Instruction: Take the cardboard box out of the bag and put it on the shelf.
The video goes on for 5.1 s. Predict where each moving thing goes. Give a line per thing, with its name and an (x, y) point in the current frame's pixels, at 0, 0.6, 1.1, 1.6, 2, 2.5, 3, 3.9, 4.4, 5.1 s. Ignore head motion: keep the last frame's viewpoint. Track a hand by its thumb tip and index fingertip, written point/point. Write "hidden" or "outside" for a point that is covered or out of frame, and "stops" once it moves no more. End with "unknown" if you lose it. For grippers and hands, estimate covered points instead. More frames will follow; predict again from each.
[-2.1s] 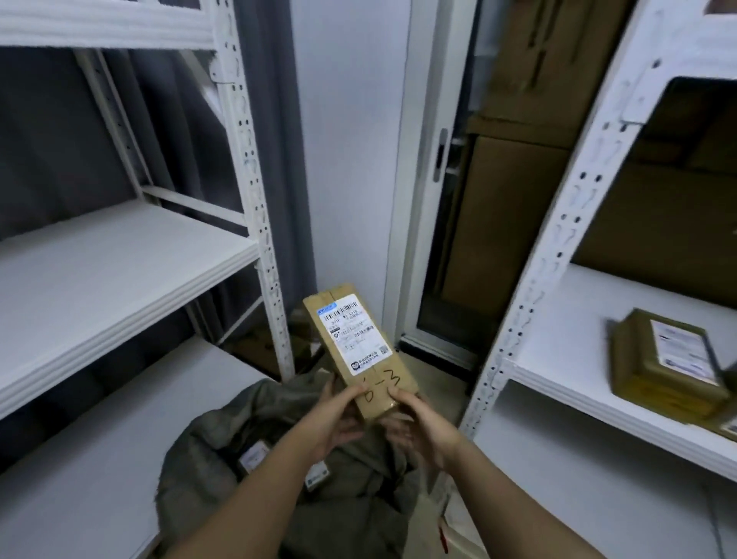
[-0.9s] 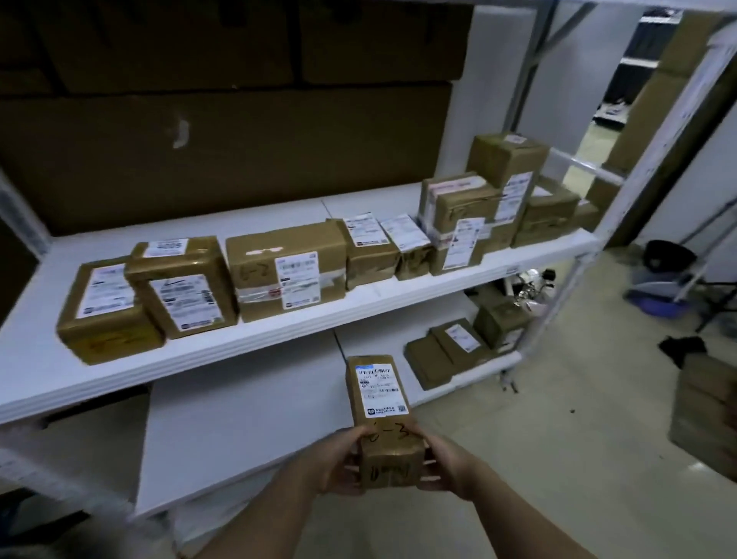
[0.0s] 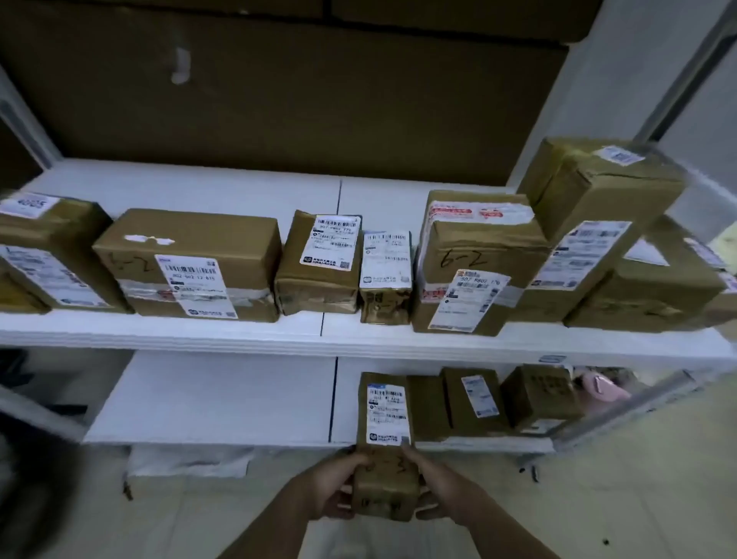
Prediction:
tall cardboard box with white label: (386, 445) (386, 419) (385, 410) (392, 407) stops
left hand: (373, 455)/(375, 459) (374, 446)/(368, 421) (375, 436)/(369, 408) (383, 426)/(381, 406) (385, 419)/(382, 399) (386, 421)/(385, 403) (387, 423)/(380, 403) (298, 448)/(294, 442) outside outside
right hand: (400, 436)/(393, 470) (391, 437)/(393, 427) (388, 425)/(403, 405) (393, 420)/(406, 408) (395, 413)/(407, 402) (398, 416)/(410, 407) (402, 417)/(413, 407) (345, 449)/(341, 450) (61, 525)/(74, 526) outside

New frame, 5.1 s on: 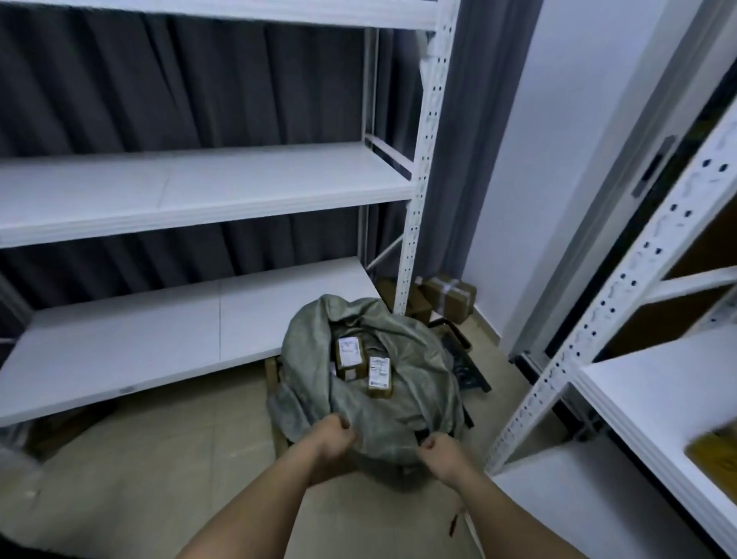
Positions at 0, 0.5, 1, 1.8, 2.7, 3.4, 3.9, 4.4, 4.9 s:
small flat cardboard box: (379, 376) (379, 376) (379, 376) (385, 338) (413, 256) (492, 271) (647, 390) outside outside
left hand: (354, 431)/(356, 439) (358, 350)/(354, 346) (371, 372)/(367, 367) (380, 323)/(375, 333) (404, 232)/(407, 244) (478, 232)/(475, 255) (592, 318)/(592, 361) outside outside
right hand: (417, 450)/(424, 459) (385, 355)/(393, 362) (380, 375)/(389, 377) (391, 324)/(401, 336) (424, 235)/(414, 249) (500, 238)/(478, 255) (727, 417)/(719, 437) outside outside

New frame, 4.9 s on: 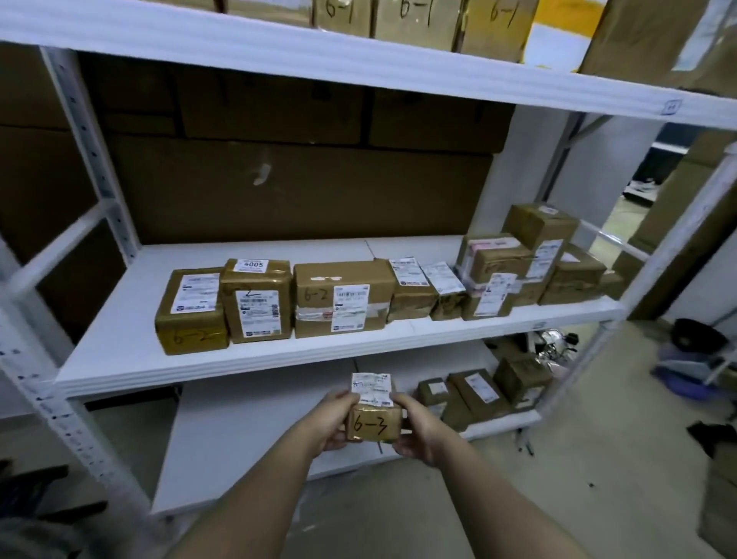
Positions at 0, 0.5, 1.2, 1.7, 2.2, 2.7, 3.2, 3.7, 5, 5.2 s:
small flat cardboard box: (373, 408) (423, 398) (404, 428) (397, 426) (397, 420) (397, 417) stops
left hand: (356, 391)/(363, 393) (419, 389)/(417, 397) (405, 432)/(401, 436) (397, 433)/(393, 436) (396, 431)/(392, 430) (398, 429)/(398, 429) (393, 439)/(393, 442) (377, 398)/(382, 399) unknown
right hand: (390, 392)/(378, 410) (438, 393)/(434, 403) (417, 433)/(415, 436) (412, 438)/(409, 441) (415, 441)/(414, 435) (415, 438)/(416, 434) (419, 444)/(415, 447) (395, 399)/(396, 403) outside outside

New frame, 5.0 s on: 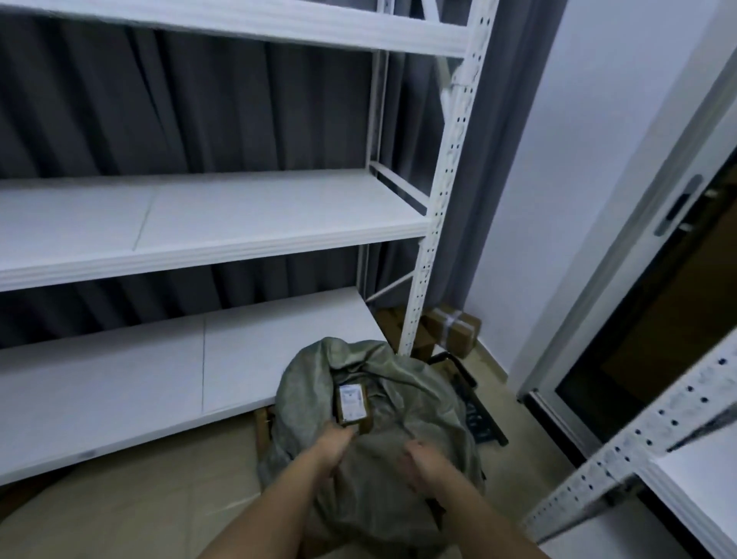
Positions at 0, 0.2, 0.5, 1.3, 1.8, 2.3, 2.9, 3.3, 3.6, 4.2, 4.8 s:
cardboard box with crumpled corner: (352, 406) (352, 406) (352, 406) (353, 401) (375, 382) (399, 317) (436, 293) (484, 367) (586, 464) outside outside
right hand: (406, 446)/(405, 450) (396, 406)/(397, 406) (392, 409)/(391, 405) (365, 409)/(363, 408) (379, 384)/(382, 387) (413, 316)/(420, 319) (452, 294)/(460, 303) (501, 386)/(511, 393) (596, 521)/(620, 516) outside unknown

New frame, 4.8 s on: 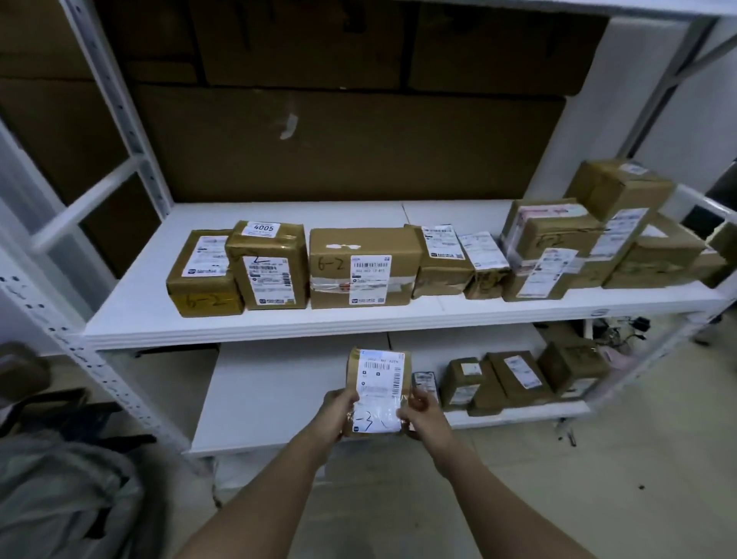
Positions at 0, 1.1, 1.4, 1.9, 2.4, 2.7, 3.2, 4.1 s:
cardboard box with crumpled corner: (378, 392) (402, 403) (400, 402) (400, 398) stops
left hand: (354, 398)/(365, 400) (393, 414)/(394, 401) (391, 414)/(394, 403) (391, 410)/(387, 396) (390, 407)/(385, 392) (390, 410)/(387, 395) (390, 413)/(390, 398) (361, 425)/(343, 417)
right hand: (397, 411)/(406, 391) (412, 408)/(416, 395) (414, 404)/(417, 392) (413, 405)/(417, 392) (414, 408)/(419, 392) (414, 411)/(420, 392) (414, 411)/(420, 392) (406, 437)/(409, 440)

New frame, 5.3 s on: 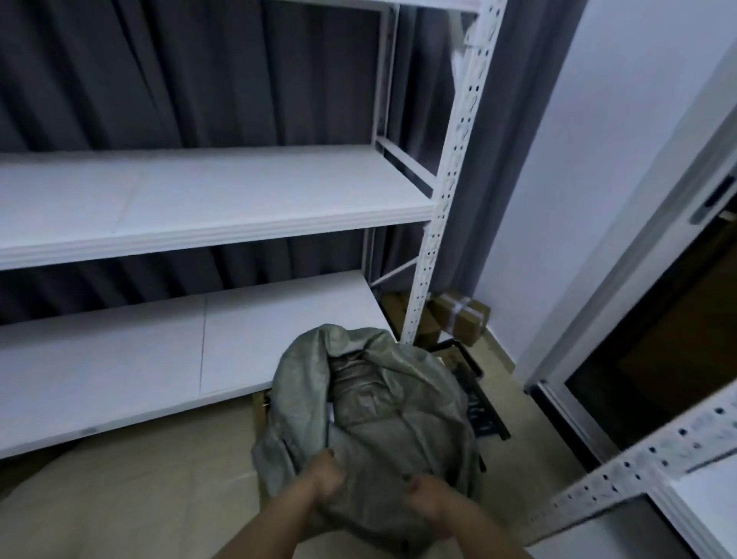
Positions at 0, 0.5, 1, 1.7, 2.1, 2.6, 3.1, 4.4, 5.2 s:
cardboard box with red-and-white tape: (330, 413) (330, 413) (330, 413) (330, 413) (330, 413) (308, 416) (336, 404) (377, 261) (388, 226)
gray-green woven bag: (368, 432) (368, 432) (377, 461) (372, 455) (365, 455) (366, 440) (357, 424) (360, 312) (360, 312)
left hand: (346, 462)/(335, 450) (340, 405)/(335, 391) (325, 428)/(323, 406) (279, 429)/(294, 415) unknown
right hand: (403, 480)/(401, 485) (415, 434)/(410, 438) (337, 438)/(355, 427) (282, 438)/(280, 442) (295, 429)/(295, 433) (321, 424)/(322, 389) (329, 414)/(355, 391) (394, 243)/(386, 261) (399, 239)/(379, 256)

